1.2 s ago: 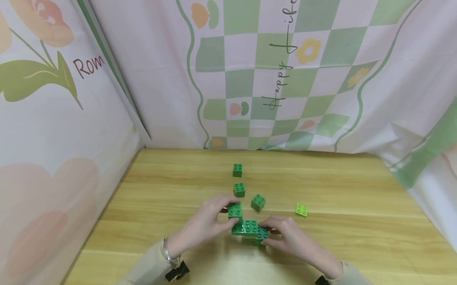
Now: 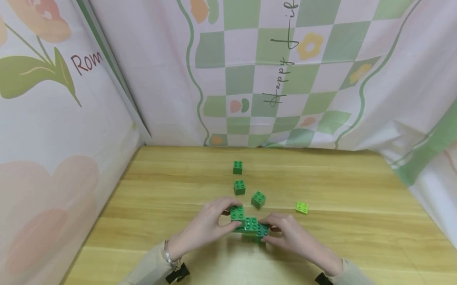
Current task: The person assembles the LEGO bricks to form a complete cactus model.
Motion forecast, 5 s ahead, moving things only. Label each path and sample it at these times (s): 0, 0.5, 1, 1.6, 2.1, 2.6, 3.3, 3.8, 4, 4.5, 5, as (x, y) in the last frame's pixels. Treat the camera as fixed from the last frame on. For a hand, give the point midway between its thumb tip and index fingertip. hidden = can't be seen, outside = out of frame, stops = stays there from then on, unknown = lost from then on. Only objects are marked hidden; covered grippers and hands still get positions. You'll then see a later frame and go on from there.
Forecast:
left hand: (252, 216) (255, 216) (254, 216) (253, 217) (253, 218) (252, 219) (253, 219) (252, 220) (252, 219) (253, 222) (256, 228)

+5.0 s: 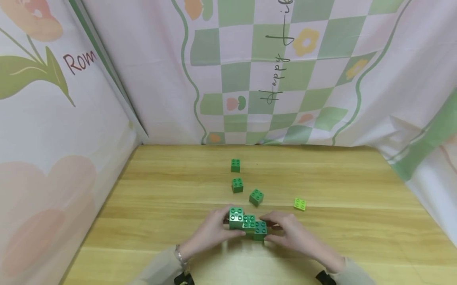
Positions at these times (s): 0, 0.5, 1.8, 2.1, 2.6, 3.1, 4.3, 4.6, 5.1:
lime green brick: (300, 204) (300, 204) (299, 204) (298, 205) (289, 208) (280, 215) (267, 227) stops
right hand: (273, 228) (302, 206) (309, 205) (308, 206) (300, 209) (290, 216) (277, 228) stops

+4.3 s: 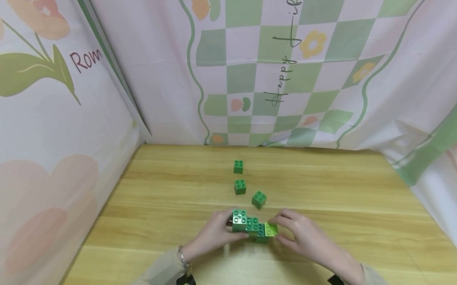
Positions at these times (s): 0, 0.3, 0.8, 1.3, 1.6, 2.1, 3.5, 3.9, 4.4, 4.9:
right hand: (281, 231) (279, 231) (279, 230) (279, 232) (280, 232) (277, 230) (279, 206) (275, 200) (270, 202) (271, 201)

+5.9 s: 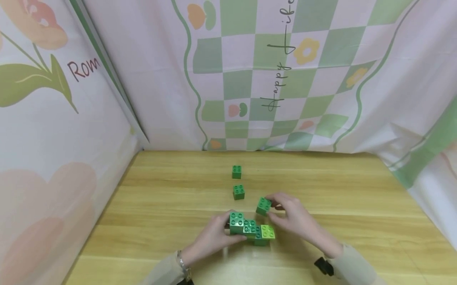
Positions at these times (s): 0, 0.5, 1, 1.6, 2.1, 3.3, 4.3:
green square brick: (264, 207) (268, 208) (271, 212) (275, 217) (274, 220) (273, 225) (272, 226)
right hand: (276, 207) (281, 208) (285, 212) (287, 217) (287, 220) (283, 224) (277, 228)

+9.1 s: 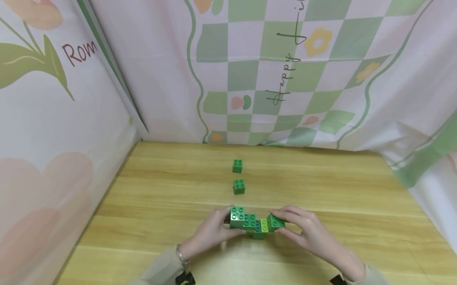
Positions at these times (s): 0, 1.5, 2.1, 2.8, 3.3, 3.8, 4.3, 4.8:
green square brick: (239, 187) (239, 187) (239, 187) (239, 187) (240, 187) (245, 184) (255, 187) (259, 201)
right hand: (281, 221) (283, 220) (286, 199) (259, 184) (250, 186) (255, 182) (266, 185) (270, 199)

